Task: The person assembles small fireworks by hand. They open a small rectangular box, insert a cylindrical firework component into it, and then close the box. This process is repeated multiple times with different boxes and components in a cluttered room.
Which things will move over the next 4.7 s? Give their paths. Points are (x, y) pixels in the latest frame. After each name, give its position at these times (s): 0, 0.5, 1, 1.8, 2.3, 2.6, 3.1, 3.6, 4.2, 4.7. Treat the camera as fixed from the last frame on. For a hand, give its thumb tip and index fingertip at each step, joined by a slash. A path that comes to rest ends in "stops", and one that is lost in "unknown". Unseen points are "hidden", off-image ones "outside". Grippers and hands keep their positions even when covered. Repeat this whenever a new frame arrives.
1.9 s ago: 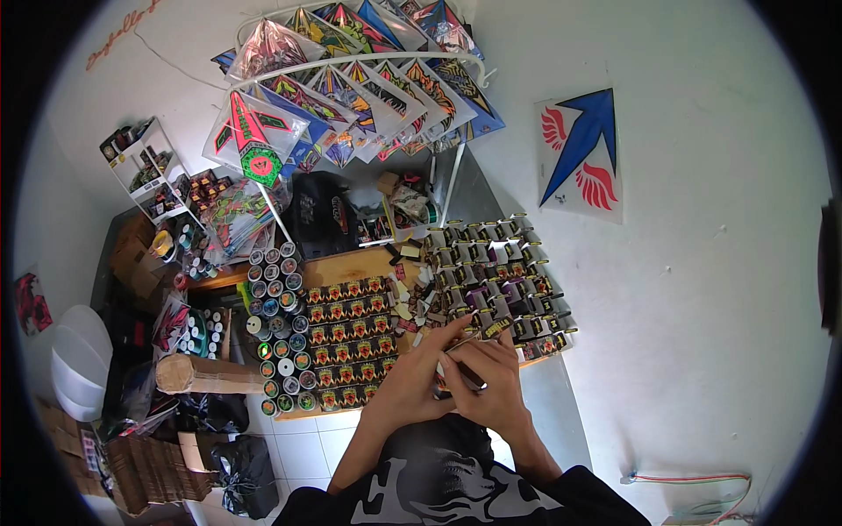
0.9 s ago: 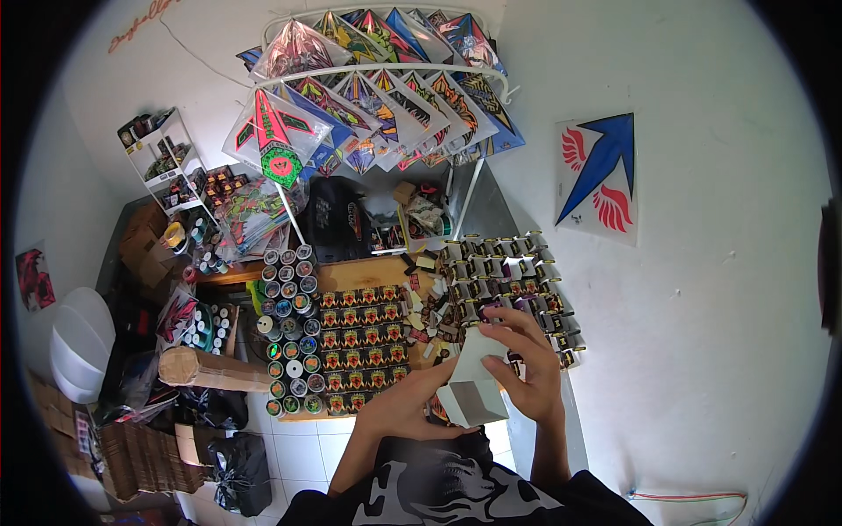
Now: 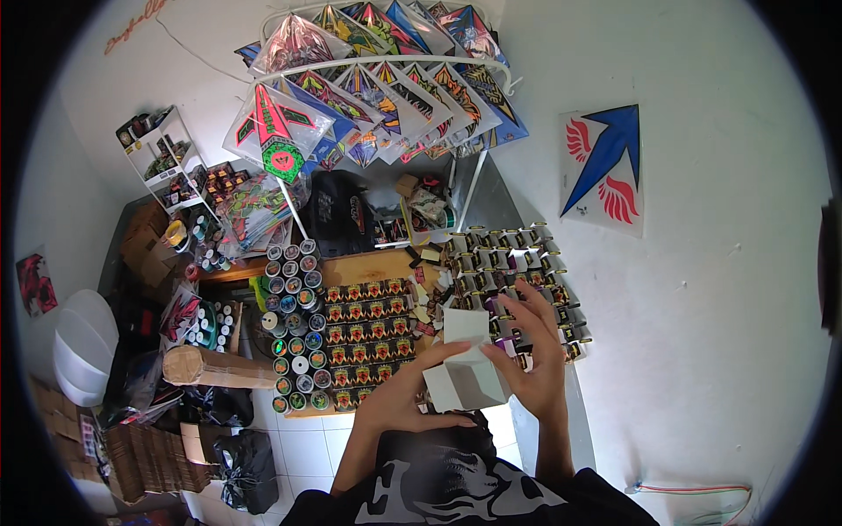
small black printed carton with white interior: (464, 376) (446, 375) (458, 372) (450, 372) (447, 397) (444, 397) (432, 400) (408, 384) (424, 379) (426, 371)
left hand: (467, 426)/(459, 338) (457, 415)/(455, 353) (444, 410)/(400, 319) (469, 407)/(451, 326) (458, 427)/(460, 355) (460, 427)/(457, 354) (436, 428)/(440, 362) (429, 412)/(408, 349) (438, 414)/(416, 347) (442, 387)/(423, 349)
right hand: (485, 346)/(497, 307) (468, 363)/(465, 340) (479, 357)/(482, 350) (474, 364)/(477, 369) (465, 374)/(474, 380) (459, 372)/(468, 379) (446, 375)/(453, 377) (438, 378)/(433, 360) (449, 367)/(438, 351) (445, 355)/(435, 342)

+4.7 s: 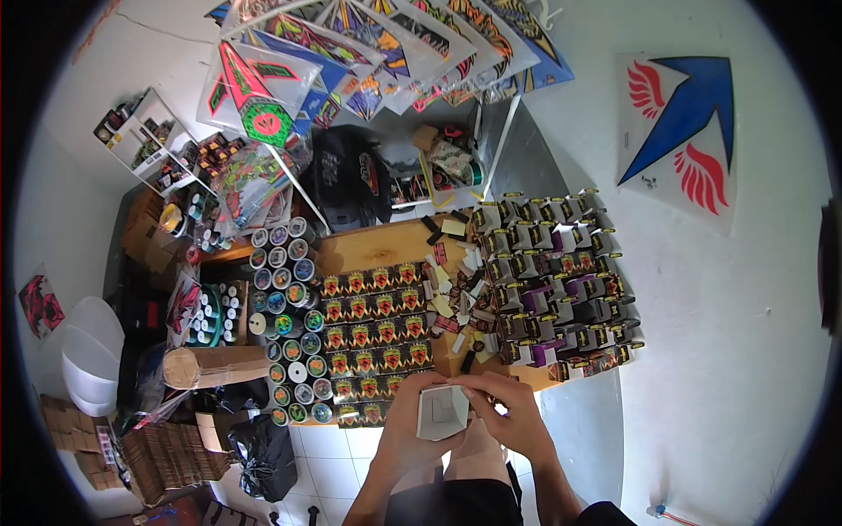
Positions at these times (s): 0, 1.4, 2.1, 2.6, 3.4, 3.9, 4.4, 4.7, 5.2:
small black printed carton with white interior: (442, 412) (427, 358) (433, 339) (441, 343) (441, 344) (446, 350) (435, 349) (443, 358) (442, 358)
folded brown cardboard strip: hidden (443, 302) (449, 298) (437, 317) (444, 326) (437, 332) (431, 336) stops
left hand: (463, 426)/(439, 380) (448, 367)/(425, 339) (453, 351)/(431, 318) (465, 357)/(441, 321) (463, 361)/(443, 322) (470, 367)/(448, 325) (455, 361)/(433, 328) (464, 373)/(445, 330) (464, 376)/(447, 333)
right hand: (468, 393)/(455, 375) (447, 310)/(445, 298) (459, 308)/(454, 297) (448, 315)/(447, 312) (450, 327)/(445, 308) (453, 334)/(442, 313) (452, 319)/(450, 296) (446, 342)/(427, 318) (447, 345)/(424, 317)

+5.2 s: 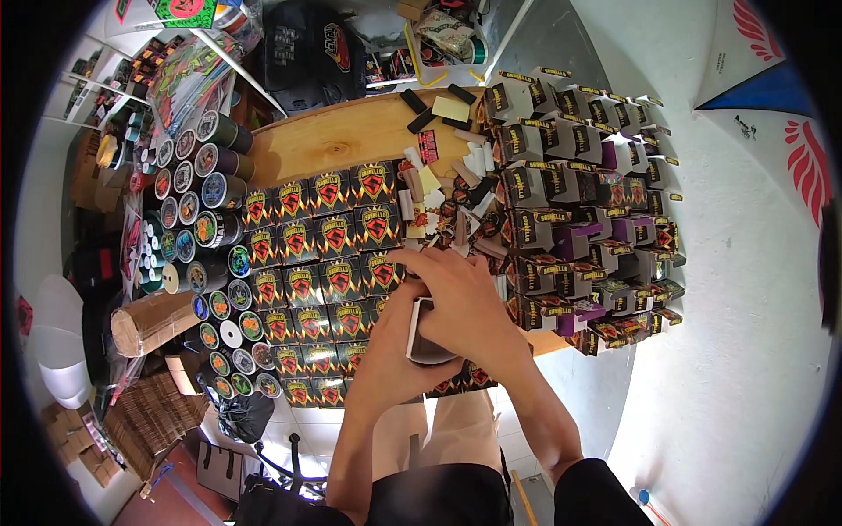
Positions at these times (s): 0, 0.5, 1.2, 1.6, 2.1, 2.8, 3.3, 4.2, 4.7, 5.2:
small black printed carton with white interior: (426, 331) (413, 322) (407, 315) (416, 312) (420, 313) (419, 319) (405, 323) (407, 341) (402, 477) outside
folded brown cardboard strip: (410, 298) (410, 300) (405, 296) (409, 289) hidden hidden (401, 302) (403, 317) (398, 455) outside
folded brown cardboard strip: hidden (459, 248) (441, 245) (416, 296) (422, 297) (409, 305) (401, 310) (403, 326) (396, 466) outside
small round dark sticker: hidden hidden hidden hidden hidden hidden (454, 247) (466, 254) (585, 505) hidden
left hand: (459, 360)/(435, 290) (444, 341)/(412, 288) (439, 336)/(406, 284) (451, 337)/(417, 274) (456, 343)/(422, 274) (451, 345)/(423, 281) (434, 342)/(404, 290) (441, 363)/(408, 304) (456, 498)/(398, 435) outside
right hand: (435, 307)/(398, 259) (458, 247)/(465, 238) (449, 266)/(456, 243) (439, 302)/(438, 292) (434, 302)/(417, 250) (419, 292)/(398, 248) (453, 253)/(453, 238) (458, 268)/(464, 239) outside/(619, 420) unknown

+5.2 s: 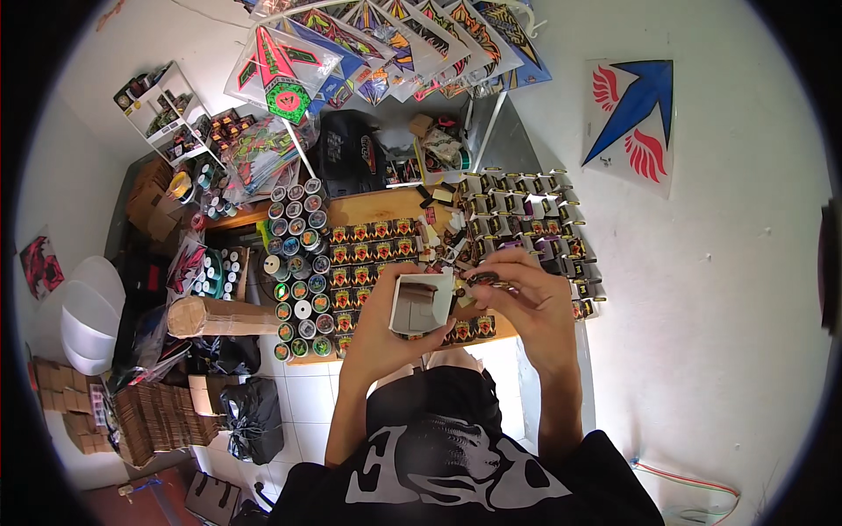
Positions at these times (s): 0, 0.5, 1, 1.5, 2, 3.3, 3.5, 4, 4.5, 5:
small black printed carton with white interior: (421, 304) (427, 310) (423, 307) (419, 307) (432, 305) (480, 335) (483, 337) (456, 337) (432, 333) (423, 366)
folded brown cardboard strip: (417, 287) (425, 291) (421, 289) (417, 291) (428, 287) hidden hidden hidden hidden (420, 346)
folded brown cardboard strip: (416, 296) (423, 300) (421, 298) (417, 300) (427, 296) hidden hidden hidden hidden (419, 355)
small round dark sticker: (484, 279) (482, 275) (486, 278) (468, 282) (466, 284) hidden hidden hidden hidden (428, 374)
left hand: (451, 326)/(423, 274) (457, 333)/(432, 278) (455, 329)/(428, 274) (450, 330)/(423, 277) (460, 329)/(437, 273) (499, 359)/(499, 302) (502, 364)/(504, 306) (478, 361)/(474, 304) (460, 362)/(444, 301) (453, 389)/(425, 332)
right hand: (483, 286)/(472, 269) (500, 275)/(472, 257) (509, 276)/(477, 257) (480, 277)/(463, 255) (467, 294)/(469, 248) (493, 334)/(486, 339) (496, 340)/(488, 348) (474, 339)/(464, 344) (441, 337)/(430, 332) (451, 341)/(447, 329)

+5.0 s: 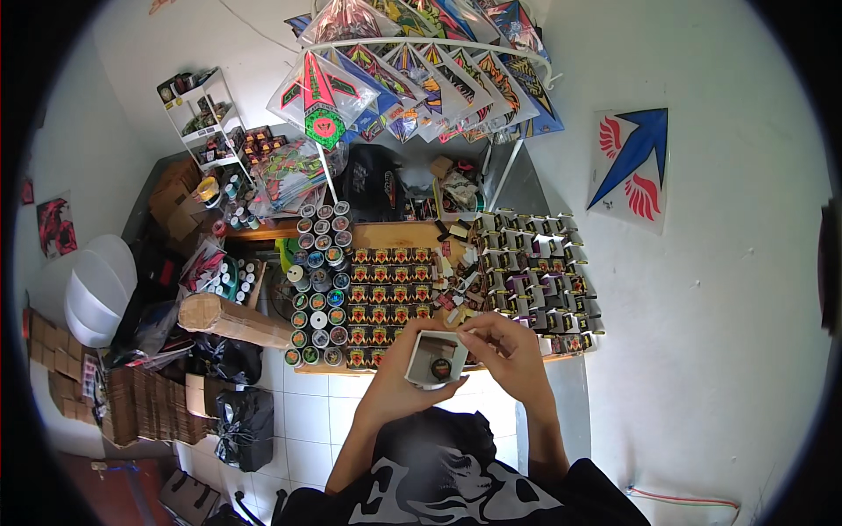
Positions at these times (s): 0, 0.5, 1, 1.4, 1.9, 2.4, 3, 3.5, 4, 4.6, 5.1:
small black printed carton with white interior: (437, 360) (407, 410) (296, 367) (270, 326) (284, 313) (270, 309) (222, 309) (226, 324) (217, 323) (215, 326) (219, 331)
folded brown cardboard strip: (435, 342) (402, 393) (293, 350) (270, 311) (271, 306) (272, 301) (222, 297) hidden hidden hidden hidden
folded brown cardboard strip: (434, 350) (402, 400) (293, 357) (269, 316) (270, 309) (271, 304) (221, 303) hidden hidden hidden hidden
small round dark sticker: (441, 368) (407, 419) (296, 374) (271, 328) (285, 313) (273, 313) (224, 317) hidden hidden hidden hidden
dark cylindrical spool with holographic top label: (320, 276) (320, 276) (320, 276) (320, 276) (320, 276) (322, 284) (221, 298) (211, 310) (196, 319) (212, 326) (216, 333)
left hand: (462, 384)/(441, 330) (438, 431)/(406, 381) (320, 387)/(293, 338) (288, 341)/(269, 303) (299, 325)/(285, 295) (284, 323)/(272, 292) (239, 331)/(222, 286) (247, 344)/(227, 294) (235, 347)/(214, 295) (234, 346)/(208, 294) (240, 349)/(210, 298)
right hand: (464, 338)/(461, 329) (427, 391)/(425, 382) (339, 334)/(338, 328) (320, 296)/(327, 284) (314, 295)/(327, 277) (314, 290)/(325, 270) (216, 313)/(223, 256) (192, 315)/(206, 287) (188, 314)/(202, 296) (201, 336)/(198, 304) (203, 327)/(211, 309)

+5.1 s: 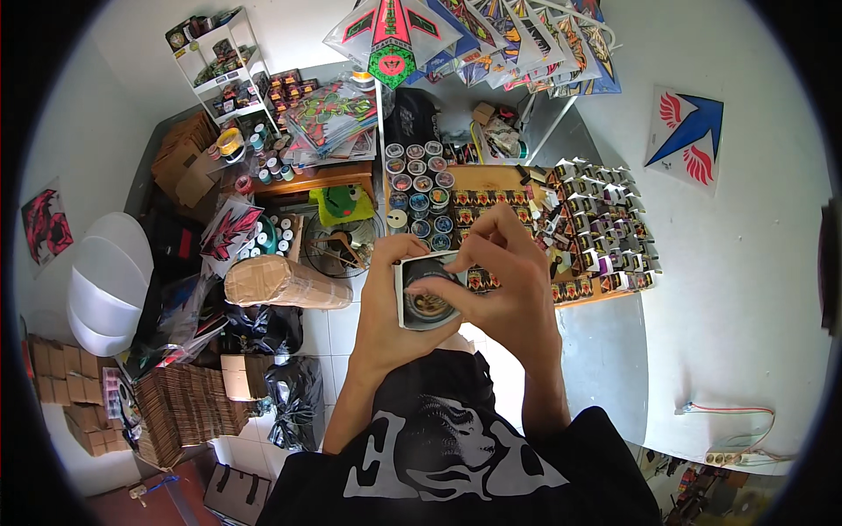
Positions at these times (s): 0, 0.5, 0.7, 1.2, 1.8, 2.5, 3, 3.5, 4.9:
small black printed carton with white interior: (429, 291) (421, 284) (417, 284) (397, 284) (409, 281) (426, 289) (427, 295) (424, 307) (445, 312)
dark cylindrical spool with holographic top label: (429, 295) (418, 285) (414, 287) (395, 285) (403, 284) hidden hidden hidden hidden
left hand: (460, 308)/(416, 246) (453, 306)/(403, 241) (448, 305)/(400, 238) (438, 305)/(380, 240) (442, 313)/(389, 241) (421, 332)/(410, 292) (426, 344)/(428, 301) (425, 347)/(425, 316) (437, 345)/(442, 321)
right hand: (425, 289)/(446, 260) (429, 282)/(445, 258) (416, 288)/(424, 252) (427, 268)/(425, 245) (421, 287)/(421, 225) (428, 326)/(438, 208) (424, 352)/(440, 204) (468, 237)/(434, 224) (424, 261)/(410, 253)

